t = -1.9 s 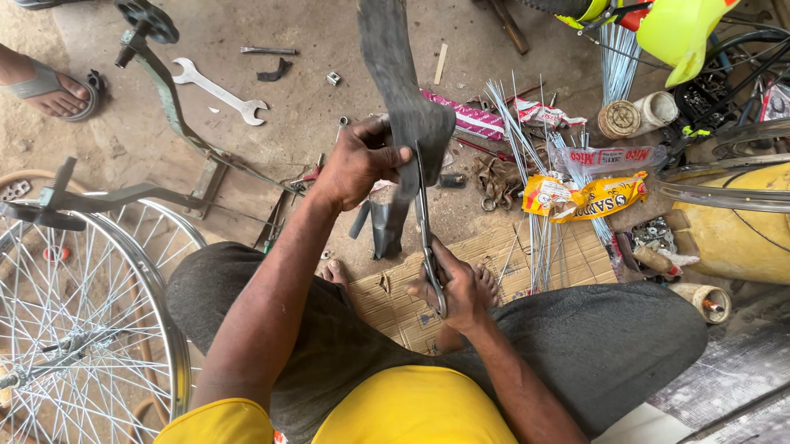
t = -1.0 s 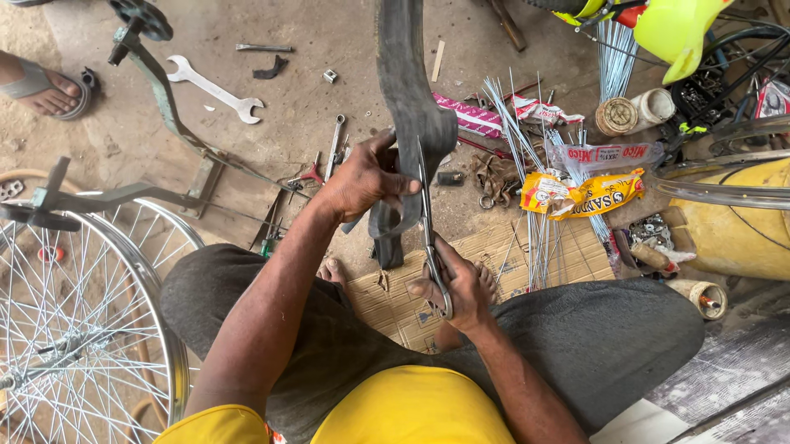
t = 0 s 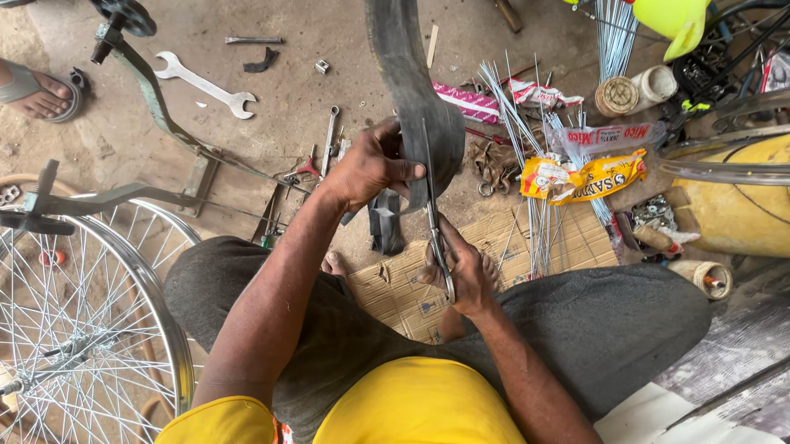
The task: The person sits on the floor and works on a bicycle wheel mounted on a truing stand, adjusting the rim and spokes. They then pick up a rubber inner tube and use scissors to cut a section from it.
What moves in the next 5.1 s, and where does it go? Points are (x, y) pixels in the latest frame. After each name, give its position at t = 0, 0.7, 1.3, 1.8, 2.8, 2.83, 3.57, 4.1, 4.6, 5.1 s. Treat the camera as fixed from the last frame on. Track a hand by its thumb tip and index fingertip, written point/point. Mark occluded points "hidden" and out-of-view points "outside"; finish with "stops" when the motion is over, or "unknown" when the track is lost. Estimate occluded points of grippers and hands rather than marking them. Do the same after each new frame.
black rubber inner tube: (417, 101) (423, 95) (442, 118) (425, 104) (419, 100) (418, 97) (411, 98) stops
left hand: (422, 171)/(424, 131) (424, 160)/(420, 114) (437, 169)/(426, 111) (427, 155)/(422, 132) (427, 160)/(422, 121) (426, 157)/(421, 121) (417, 150)/(414, 123) (413, 145)/(409, 107) (414, 156)/(405, 111) (413, 149)/(402, 99)
right hand: (416, 276)/(432, 210) (419, 277)/(434, 221) (427, 275)/(437, 211) (422, 276)/(442, 213) (418, 276)/(438, 217) (417, 279)/(439, 220) (414, 274)/(428, 215) (409, 281)/(430, 220) (408, 273)/(429, 214) (433, 268)/(425, 210)

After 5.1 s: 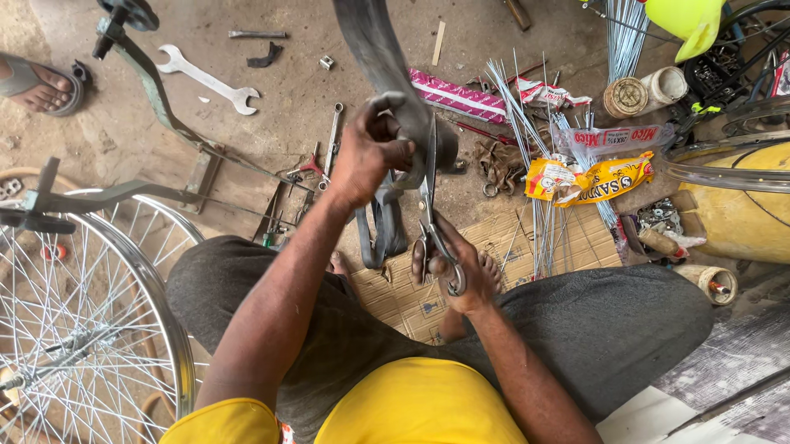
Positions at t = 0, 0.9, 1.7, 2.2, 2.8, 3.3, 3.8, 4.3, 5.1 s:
black rubber inner tube: (405, 101) (384, 110) (384, 111) (376, 114) (379, 102) (379, 101) (375, 101) (392, 103) (382, 106)
large metal scissors: (430, 212) (418, 222) (418, 226) (412, 223) (410, 223) (407, 214) (408, 215) (415, 217) (417, 213)
left hand: (411, 148)/(399, 98) (400, 156)/(394, 140) (403, 159)/(402, 148) (396, 171)/(390, 141) (391, 159)/(383, 123) (391, 168)/(383, 123) (394, 173)/(393, 136) (400, 162)/(391, 121) (398, 167)/(391, 129)
right hand: (434, 267)/(424, 209) (405, 280)/(421, 224) (410, 284)/(423, 229) (410, 280)/(416, 221) (404, 281)/(413, 220) (404, 276)/(412, 212) (404, 280)/(415, 213) (401, 283)/(413, 218) (413, 273)/(413, 214)

